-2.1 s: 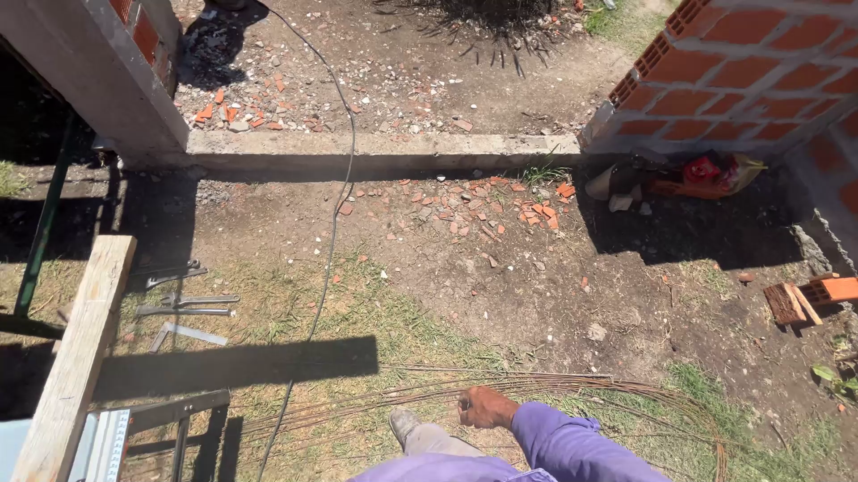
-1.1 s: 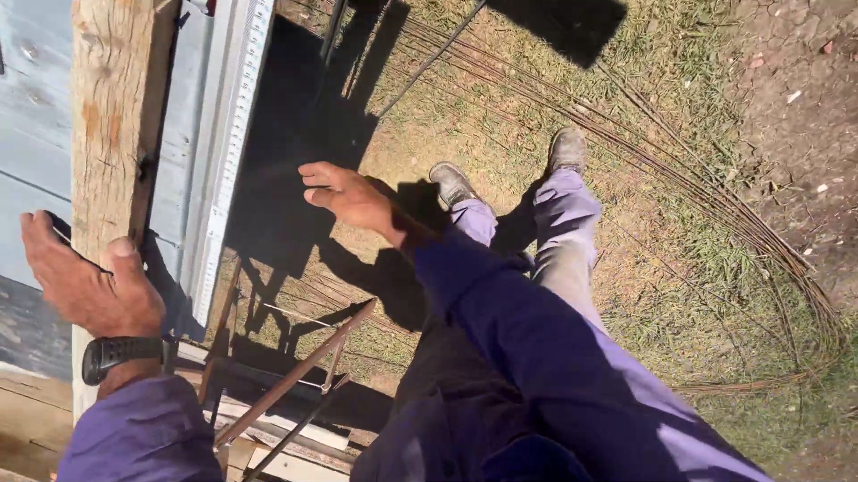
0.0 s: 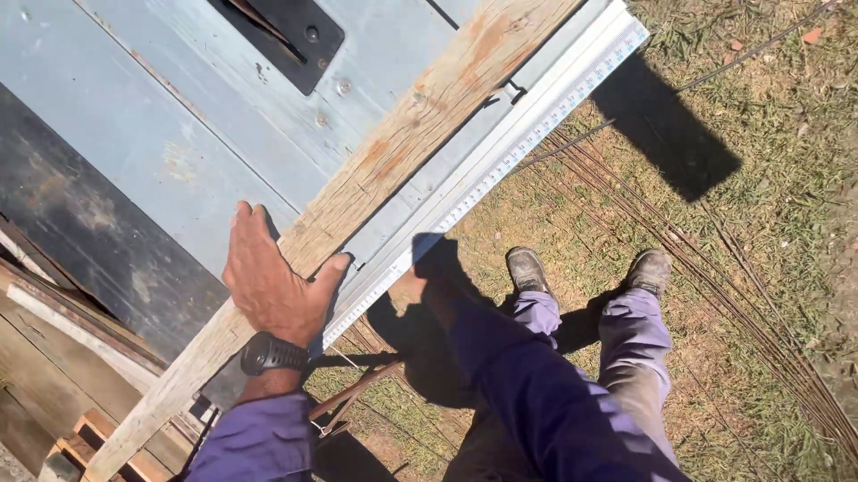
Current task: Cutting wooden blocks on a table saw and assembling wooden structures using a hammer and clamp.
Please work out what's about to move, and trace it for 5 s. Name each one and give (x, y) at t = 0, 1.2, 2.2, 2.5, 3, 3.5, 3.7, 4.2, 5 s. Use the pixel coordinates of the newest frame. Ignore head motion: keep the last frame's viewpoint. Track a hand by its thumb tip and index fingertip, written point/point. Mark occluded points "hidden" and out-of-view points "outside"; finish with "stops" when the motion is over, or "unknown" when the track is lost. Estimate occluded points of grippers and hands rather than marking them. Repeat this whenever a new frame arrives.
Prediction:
long weathered wooden plank: (342, 208) (353, 228) (355, 148) (366, 135) (325, 139) (313, 139) (313, 136) (305, 141) (290, 133)
left hand: (354, 259)/(258, 210) (293, 347)/(212, 308) (312, 212)/(260, 182) (348, 191)/(272, 141) (284, 231)/(236, 195) (274, 226)/(232, 195) (265, 242)/(217, 211) (272, 231)/(221, 193) (258, 222)/(208, 183)
right hand: (410, 271)/(411, 258) (488, 153)/(452, 45) outside outside (420, 5)/outside outside (363, 28)/outside (377, 21)/outside (357, 2)/outside

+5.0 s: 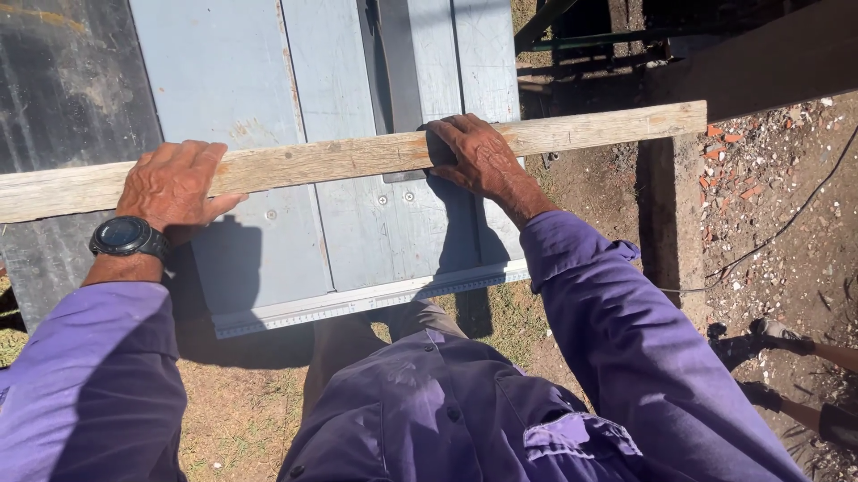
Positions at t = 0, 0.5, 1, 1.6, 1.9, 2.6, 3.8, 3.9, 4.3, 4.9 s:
long weathered wooden plank: (308, 162) (306, 165) (307, 161) (317, 158) (319, 152) (317, 139) (113, 167) (107, 215) (133, 282) (126, 280)
wooden block with orange stains: hidden hidden hidden hidden hidden hidden (532, 115) (542, 155) (505, 263) (431, 250)
left hand: (237, 201)/(220, 147) (262, 198)/(257, 148) (277, 210)/(251, 142) (288, 188)/(262, 141) (287, 185)/(258, 130) (282, 173)/(254, 117) (253, 162)/(216, 110) (261, 205)/(240, 166) (338, 309)/(324, 255) (295, 251)/(291, 205)
right hand: (435, 172)/(430, 125) (451, 172)/(447, 123) (450, 170)/(446, 123) (448, 167)/(447, 122) (448, 163)/(445, 116) (445, 152)/(442, 103) (480, 111)/(501, 74) (502, 143)/(520, 102) (423, 263)/(430, 208) (465, 292)/(470, 253)

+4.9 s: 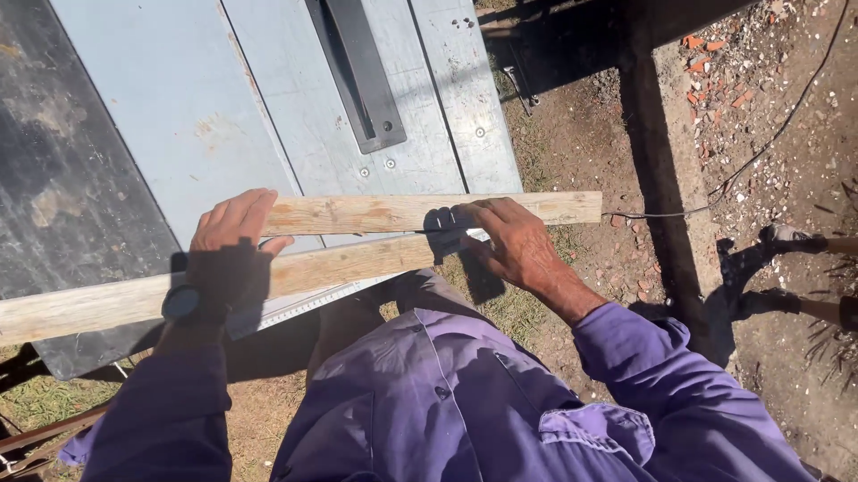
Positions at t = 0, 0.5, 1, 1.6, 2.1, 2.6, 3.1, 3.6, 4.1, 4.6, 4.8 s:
wooden block with orange stains: (422, 213) (386, 167) (373, 144) (358, 134) (356, 129) (352, 119) (347, 108) (343, 97) (149, 91) outside outside
pale wooden block: hidden hidden hidden hidden hidden hidden hidden hidden (489, 32) (126, 142) (58, 99)
left hand: (288, 241)/(274, 196) (246, 227)/(219, 183) (305, 201)/(273, 140) (285, 182)/(267, 135) (285, 177)/(265, 129) (280, 165)/(260, 118) (274, 154)/(254, 106) (272, 148)/(246, 92) (183, 114)/(119, 81) (26, 107)/outside outside
right hand: (465, 248)/(462, 208) (490, 166)/(481, 122) (454, 149)/(444, 99) (438, 135)/(428, 91) (433, 127)/(424, 84) (429, 115)/(419, 70) (426, 106)/(416, 59) (422, 97)/(410, 44) (460, 55)/(477, 4) (70, 131)/(118, 94) (29, 99)/(66, 61)

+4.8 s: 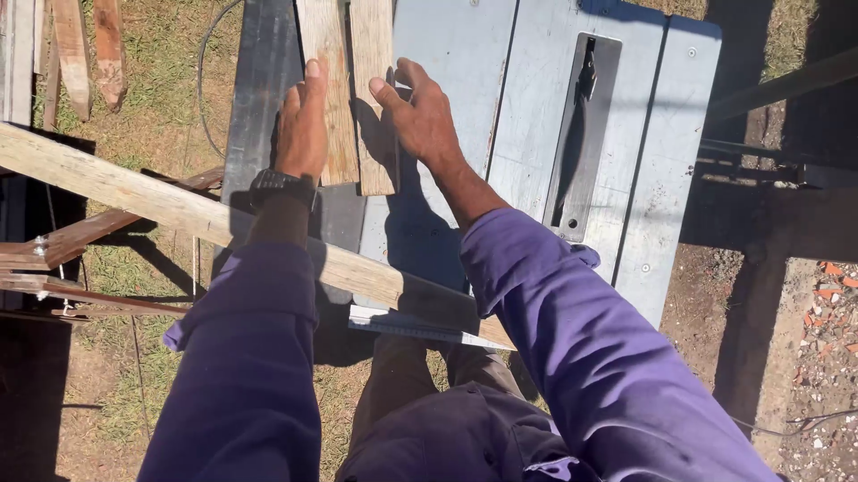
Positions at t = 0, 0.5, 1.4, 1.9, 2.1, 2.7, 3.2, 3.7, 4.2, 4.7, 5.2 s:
long weathered wooden plank: (174, 208) (223, 230) (362, 247) (404, 230) (416, 210) (427, 183) (430, 180) (437, 173) (438, 169) (443, 162) (448, 157)
wooden block with orange stains: (324, 78) (342, 72) stops
left hand: (321, 61)/(302, 79) (342, 242)/(305, 175) (410, 289)/(418, 225) (426, 251)/(438, 208) (432, 233)/(446, 191) (436, 207)/(450, 166) (439, 202)/(451, 159) (444, 199)/(457, 153) (445, 195)/(457, 150) (448, 192)/(453, 143) (448, 186)/(455, 135)
right hand: (369, 87)/(394, 68) (446, 344)/(450, 292) (591, 315)/(602, 278) (607, 287)/(619, 246) (617, 269)/(630, 228) (621, 246)/(635, 206) (624, 236)/(636, 196) (621, 230)/(636, 189) (622, 226)/(636, 183) (623, 224)/(639, 177) (625, 216)/(643, 171)

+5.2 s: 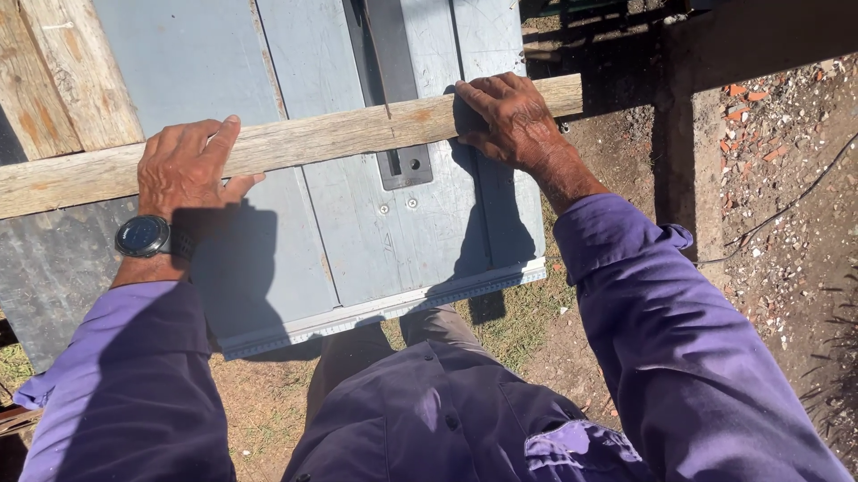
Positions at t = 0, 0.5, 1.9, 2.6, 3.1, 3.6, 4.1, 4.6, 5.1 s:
long weathered wooden plank: (228, 153) (236, 144) (194, 315) (357, 251) (407, 234) (404, 237) (395, 238) (374, 187) (374, 169)
wooden block with reddish end: hidden hidden (99, 172) (99, 172) (108, 171) (13, 73) (26, 17) stops
left hand: (257, 180)/(232, 121) (254, 174)/(232, 113) (219, 362)/(184, 336) (299, 279)/(290, 236) (182, 181)/(154, 132) (112, 95)/(63, 23) (322, 267)/(302, 203) (304, 223)/(288, 176) (304, 207)/(297, 159)
right hand: (461, 141)/(458, 85) (462, 133)/(457, 75) (112, 269)/(107, 237) (429, 271)/(419, 226) (470, 253)/(458, 208) (471, 253)/(458, 206) (460, 253)/(460, 208) (441, 200)/(433, 152) (441, 182)/(433, 135)

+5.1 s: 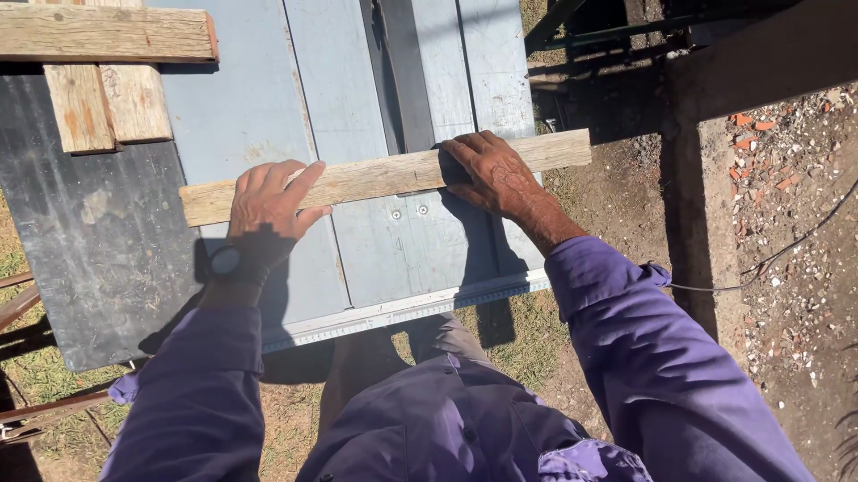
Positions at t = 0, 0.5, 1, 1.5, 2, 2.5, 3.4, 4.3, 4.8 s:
long weathered wooden plank: (389, 175) (385, 165) (381, 152) (379, 141) (373, 132) (251, 167) outside (3, 198) outside
wooden block with orange stains: (78, 94) (78, 94) (78, 94) (78, 94) (78, 94) (78, 94) (78, 94) (77, 91) outside
pale wooden block: (134, 91) (134, 91) (134, 91) (134, 91) (134, 91) (134, 91) (134, 91) (94, 61) outside
wooden block with reddish end: (101, 35) (101, 35) (101, 35) (101, 35) (101, 35) (101, 35) (44, 44) (137, 217) (62, 378)
short weathered wooden block: hidden hidden hidden hidden hidden (541, 120) (127, 292) outside outside
left hand: (323, 210)/(320, 165) (323, 196)/(321, 154) (319, 183)/(317, 141) (317, 174)/(314, 129) (319, 171)/(307, 120) (286, 179)/(246, 140) (120, 283)/(144, 252) outside/(11, 126) outside
right hand: (451, 189)/(444, 145) (448, 177)/(442, 132) (447, 164)/(439, 117) (443, 151)/(438, 106) (443, 148)/(434, 97) (515, 131)/(536, 96) (67, 138)/(53, 57) (140, 107)/(138, 97) outside

